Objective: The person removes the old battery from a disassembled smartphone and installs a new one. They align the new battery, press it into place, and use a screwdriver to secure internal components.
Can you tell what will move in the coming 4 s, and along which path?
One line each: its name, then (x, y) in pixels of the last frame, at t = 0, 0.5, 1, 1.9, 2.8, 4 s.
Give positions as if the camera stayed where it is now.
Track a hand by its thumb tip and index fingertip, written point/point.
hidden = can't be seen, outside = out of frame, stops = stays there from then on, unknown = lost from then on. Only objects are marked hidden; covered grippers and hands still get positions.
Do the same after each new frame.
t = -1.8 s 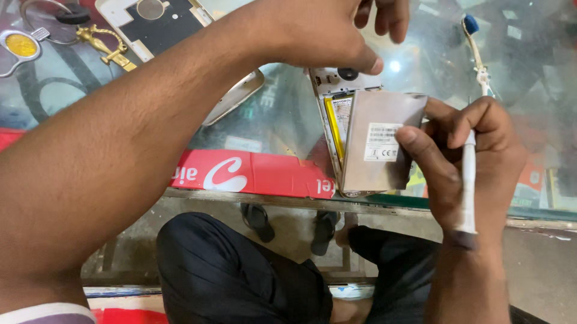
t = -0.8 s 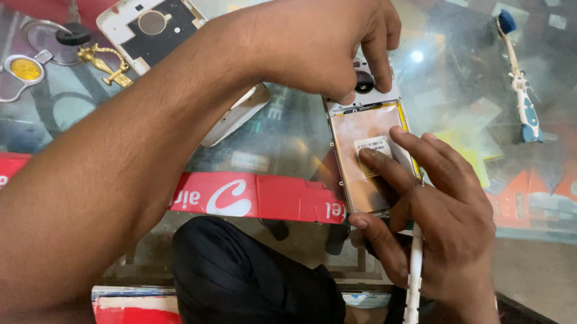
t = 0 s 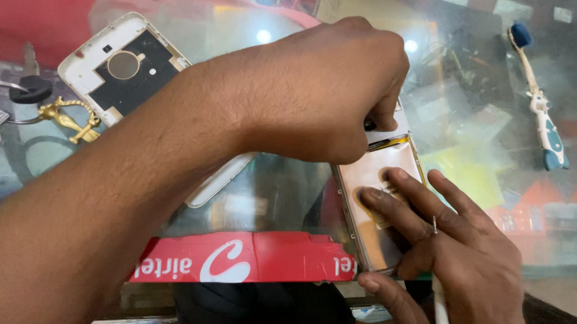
silver metal battery cover plate with barcode label: (382, 203) (391, 201) (396, 199) (397, 210) (383, 199) (377, 197)
white precision screwdriver: (439, 297) (443, 213) (473, 219) hidden (462, 226) (466, 239)
left hand: (342, 133)/(368, 116) (339, 127)/(333, 122) (333, 132)/(335, 118) (359, 128)/(369, 107) (346, 100)/(356, 120) (334, 113)/(348, 122)
right hand: (355, 271)/(403, 284) (373, 250)/(404, 247) (406, 239)/(394, 203) (421, 254)/(396, 222) (406, 244)/(390, 207) (390, 247)/(375, 211)

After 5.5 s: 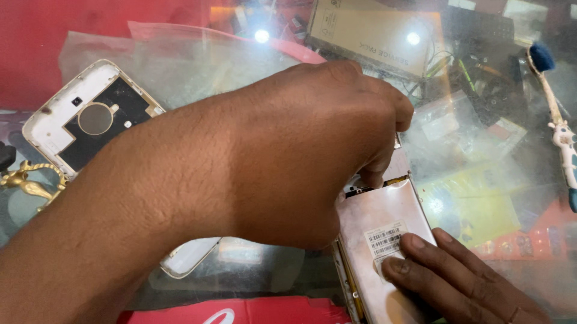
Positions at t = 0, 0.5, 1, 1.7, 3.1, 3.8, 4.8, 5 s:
silver metal battery cover plate with barcode label: (389, 252) (388, 251) (388, 251) (389, 254) (391, 250) (400, 252) (408, 251) (411, 252)
white precision screwdriver: hidden hidden hidden (488, 307) (483, 284) (522, 283) hidden hidden
left hand: (335, 205)/(352, 186) (330, 186)/(346, 177) (341, 180)/(365, 167) (321, 212)/(345, 174) (321, 185)/(351, 168) (320, 183)/(346, 172) (339, 169)/(355, 142) (340, 160)/(352, 143)
right hand: (413, 320)/(398, 268) (416, 319)/(399, 264) (417, 315)/(398, 264) (413, 316)/(391, 260) (392, 305)/(380, 247) (430, 296)/(411, 262) (437, 289)/(416, 252) (446, 292)/(422, 255)

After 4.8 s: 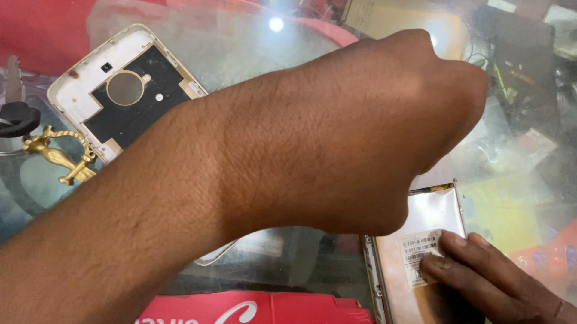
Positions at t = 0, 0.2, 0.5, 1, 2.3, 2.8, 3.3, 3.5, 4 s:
white precision screwdriver: hidden hidden hidden hidden hidden (569, 305) (569, 304) (572, 305) (550, 300)
left hand: (384, 169)/(408, 140) (385, 158)/(405, 141) (382, 167)/(406, 141) (385, 160)/(408, 140) (386, 177)/(427, 143) (384, 159)/(422, 141) (383, 167)/(421, 147) (364, 179)/(401, 154) (373, 172)/(405, 162)
right hand: (452, 300)/(433, 260) (458, 303)/(435, 263) (459, 304)/(437, 264) (454, 307)/(437, 261) (440, 313)/(435, 264) (439, 312)/(434, 263) (437, 315)/(436, 264) (445, 317)/(436, 265) (447, 318)/(435, 268)

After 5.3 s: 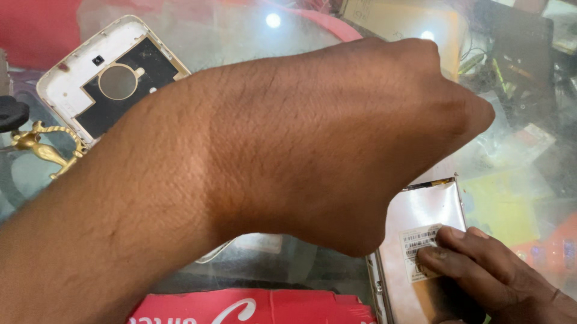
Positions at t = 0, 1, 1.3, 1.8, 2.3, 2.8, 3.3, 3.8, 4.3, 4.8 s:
silver metal battery cover plate with barcode label: (424, 253) (424, 255) (420, 253) (417, 254) (416, 254) (412, 254) (412, 253) (418, 254) (422, 254) (417, 254)
white precision screwdriver: (554, 296) (539, 292) (537, 289) (536, 285) (543, 290) (530, 285) (532, 289) (540, 287) (546, 289) (552, 291)
left hand: (352, 175)/(396, 155) (351, 178)/(392, 153) (355, 178)/(395, 156) (350, 188)/(385, 168) (350, 191)/(382, 171) (340, 183)/(373, 170) (344, 184)/(376, 164) (340, 187)/(359, 164) (353, 163)/(371, 156) (359, 171)/(379, 163)
right hand: (447, 305)/(434, 259) (430, 308)/(431, 240) (428, 316)/(423, 246) (423, 316)/(418, 233) (420, 321)/(425, 241) (427, 309)/(415, 233) (416, 312)/(420, 234) (434, 318)/(420, 233) (452, 299)/(449, 290) (448, 303)/(438, 272)

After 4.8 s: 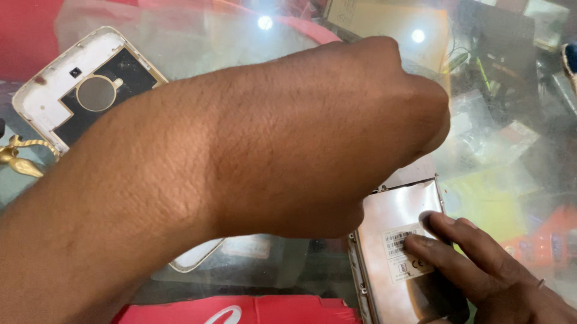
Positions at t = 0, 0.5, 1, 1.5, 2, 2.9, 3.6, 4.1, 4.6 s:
white precision screwdriver: (539, 284) (523, 286) (512, 288) (514, 290) (551, 313) (554, 308) (562, 302) (561, 308) (564, 308)
left hand: (340, 172)/(359, 163) (336, 173)/(341, 182) (347, 187)/(355, 182) (367, 214)/(359, 197) (366, 213)/(374, 184) (351, 195)/(347, 187) (329, 180)/(335, 188) (323, 177)/(330, 192) (344, 185)/(351, 179)
right hand: (440, 301)/(429, 270) (428, 299)/(415, 246) (412, 314)/(413, 249) (416, 306)/(432, 275) outside (432, 304)/(462, 288) (431, 306)/(427, 255) (431, 313)/(429, 253) (433, 319)/(432, 255)

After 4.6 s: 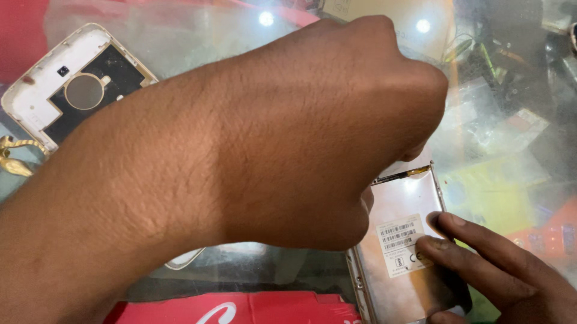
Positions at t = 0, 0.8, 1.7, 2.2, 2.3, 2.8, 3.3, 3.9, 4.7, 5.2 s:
silver metal battery cover plate with barcode label: (406, 246) (406, 242) (409, 241) (411, 238) (411, 238) (410, 237) (410, 239) (406, 238) (412, 238) (413, 233)
white precision screwdriver: (571, 298) (576, 299) (575, 296) hidden hidden hidden (571, 298) (568, 299) (564, 288) (568, 284)
left hand: (332, 173)/(338, 166) (336, 174)/(339, 165) (324, 166)/(352, 160) (328, 173)/(350, 161) (332, 180)/(366, 159) (325, 167)/(343, 160) (335, 157)/(353, 150) (341, 170)/(389, 156) (349, 173)/(373, 148) (346, 159)/(377, 130)
right hand: (434, 311)/(433, 246) (428, 308)/(428, 243) (413, 315)/(433, 245) (418, 316)/(452, 319) (416, 315)/(444, 300) (410, 310)/(433, 241) (404, 301)/(428, 241) (411, 304)/(426, 243) (408, 297)/(443, 224) (420, 304)/(480, 308)

